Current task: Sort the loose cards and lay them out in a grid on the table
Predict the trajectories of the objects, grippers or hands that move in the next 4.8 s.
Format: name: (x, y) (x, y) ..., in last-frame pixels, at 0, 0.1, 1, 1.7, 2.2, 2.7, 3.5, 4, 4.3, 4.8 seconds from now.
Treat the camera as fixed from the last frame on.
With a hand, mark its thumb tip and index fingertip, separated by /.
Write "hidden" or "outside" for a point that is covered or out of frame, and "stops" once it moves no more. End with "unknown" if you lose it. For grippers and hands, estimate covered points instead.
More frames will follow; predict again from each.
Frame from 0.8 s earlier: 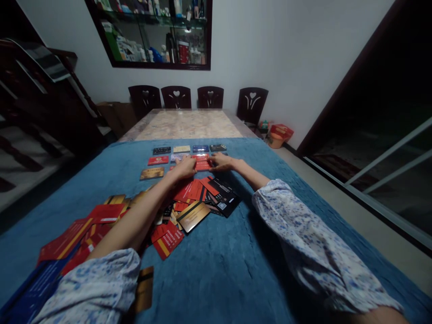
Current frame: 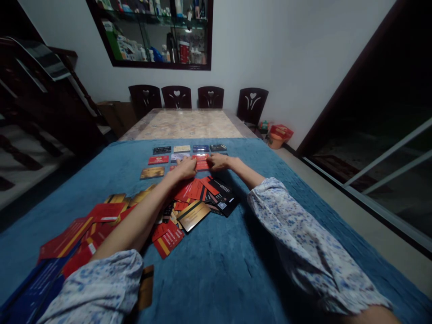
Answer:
black card with white text: (223, 190) (223, 190) (223, 190) (223, 190) (222, 188) (223, 187) (223, 184) (224, 179) (224, 177) (225, 174)
left hand: (194, 171)/(196, 169) (194, 171)/(196, 169) (196, 170)/(202, 169) (206, 183)/(215, 178) (208, 189)/(217, 186) (209, 190)/(216, 188) (209, 189)/(218, 178) (209, 188)/(217, 170) (209, 188)/(218, 170) (215, 179)/(222, 174)
right hand: (212, 169)/(209, 167) (212, 169)/(209, 167) (219, 168)/(215, 161) (229, 185)/(226, 180) (224, 200)/(225, 189) (225, 199)/(224, 187) (231, 185)/(227, 185) (233, 183)/(228, 180) (233, 181)/(229, 177) (233, 179)/(228, 173)

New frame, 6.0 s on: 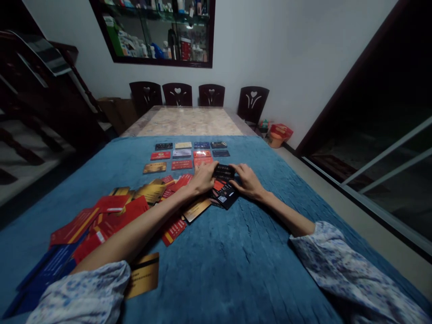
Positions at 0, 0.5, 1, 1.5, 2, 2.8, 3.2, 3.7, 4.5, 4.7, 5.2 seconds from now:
black card with white text: (224, 171) (213, 167) (196, 165) (179, 162) (167, 157) (162, 147) stops
left hand: (212, 179)/(220, 164) (201, 175)/(209, 162) (186, 173)/(192, 160) (171, 172)/(178, 159) (161, 167)/(167, 156) (157, 155)/(162, 149) (156, 153)/(161, 148) stops
right hand: (230, 180)/(227, 165) (221, 175)/(217, 161) (207, 172)/(201, 159) (191, 170)/(186, 157) (176, 167)/(175, 153) (173, 153)/(172, 147) (172, 150)/(170, 145) (172, 151)/(171, 146) stops

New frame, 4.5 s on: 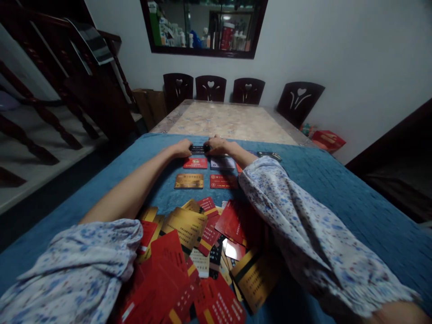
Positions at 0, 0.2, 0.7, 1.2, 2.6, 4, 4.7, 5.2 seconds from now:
red card with black stripe: (273, 219) (273, 219) (273, 219) (273, 219) (273, 219) (272, 220) (275, 212) (276, 210)
left hand: (188, 156)/(192, 154) (188, 156)/(191, 154) (187, 156)/(190, 151) (187, 159)/(189, 155) (214, 182)/(220, 179) (258, 218)/(265, 216) (263, 210)/(265, 210) (257, 202)/(268, 199)
right hand: (206, 155)/(205, 150) (206, 155)/(205, 150) (206, 154)/(206, 150) (208, 151)/(207, 146) (249, 180)/(246, 181) (280, 237)/(278, 223) (292, 220)/(283, 219) (293, 212)/(283, 209)

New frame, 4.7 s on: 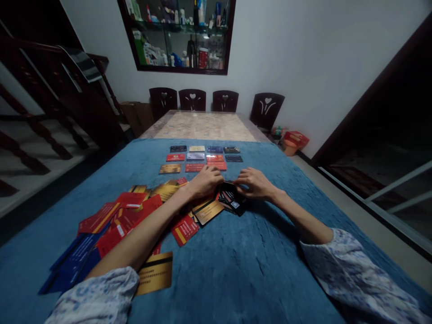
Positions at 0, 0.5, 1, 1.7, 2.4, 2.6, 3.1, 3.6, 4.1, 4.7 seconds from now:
left hand: (219, 182)/(222, 184) (215, 177)/(223, 175) (216, 178)/(222, 177) (215, 178)/(219, 178) (221, 178)/(226, 175) (221, 178)/(226, 177) (218, 181)/(226, 177) (214, 181)/(221, 175) stops
right hand: (236, 186)/(233, 187) (237, 180)/(233, 181) (238, 186)/(232, 181) (237, 174)/(236, 175) (234, 175)/(226, 171) (231, 177)/(226, 173) (231, 180)/(227, 177) (232, 185)/(229, 172) (235, 184)/(228, 171) (232, 184)/(229, 171)

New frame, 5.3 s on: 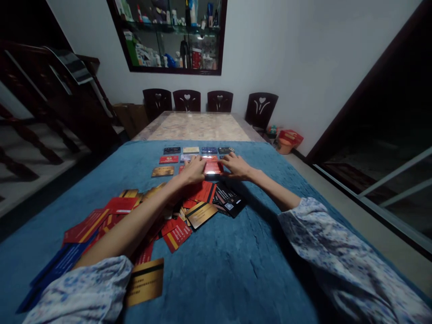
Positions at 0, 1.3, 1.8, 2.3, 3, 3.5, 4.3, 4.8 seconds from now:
left hand: (203, 174)/(205, 171) (201, 173)/(204, 171) (202, 172)/(205, 170) (201, 174)/(205, 170) (197, 187)/(205, 181) (199, 191)/(206, 190) (200, 190)/(202, 192) (208, 199)/(202, 196)
right hand: (222, 175)/(217, 164) (219, 171)/(218, 168) (218, 173)/(217, 165) (219, 172)/(217, 167) (212, 184)/(208, 181) (213, 187)/(207, 184) (216, 196)/(212, 190) (218, 195)/(215, 188)

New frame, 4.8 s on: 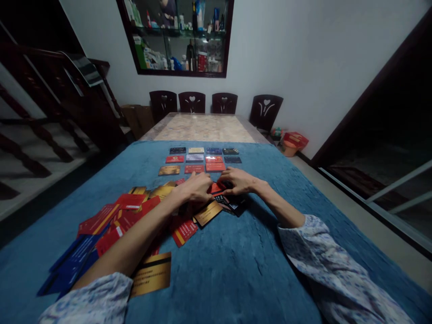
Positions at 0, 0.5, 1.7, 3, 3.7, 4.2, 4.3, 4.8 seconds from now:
red card with black stripe: (216, 189) (217, 188) (213, 179) (213, 175) (214, 168) (215, 167) stops
left hand: (213, 198)/(207, 195) (210, 195)/(208, 195) (201, 182)/(206, 186) (200, 177)/(210, 169) (207, 178)/(209, 164) (205, 175)/(210, 166) (206, 173)/(209, 166) (208, 170)/(209, 166)
right hand: (222, 194)/(219, 188) (223, 194)/(219, 189) (223, 179)/(215, 176) (221, 182)/(214, 168) (223, 177)/(216, 163) (224, 174)/(217, 162) (224, 172)/(217, 161) (226, 169)/(220, 161)

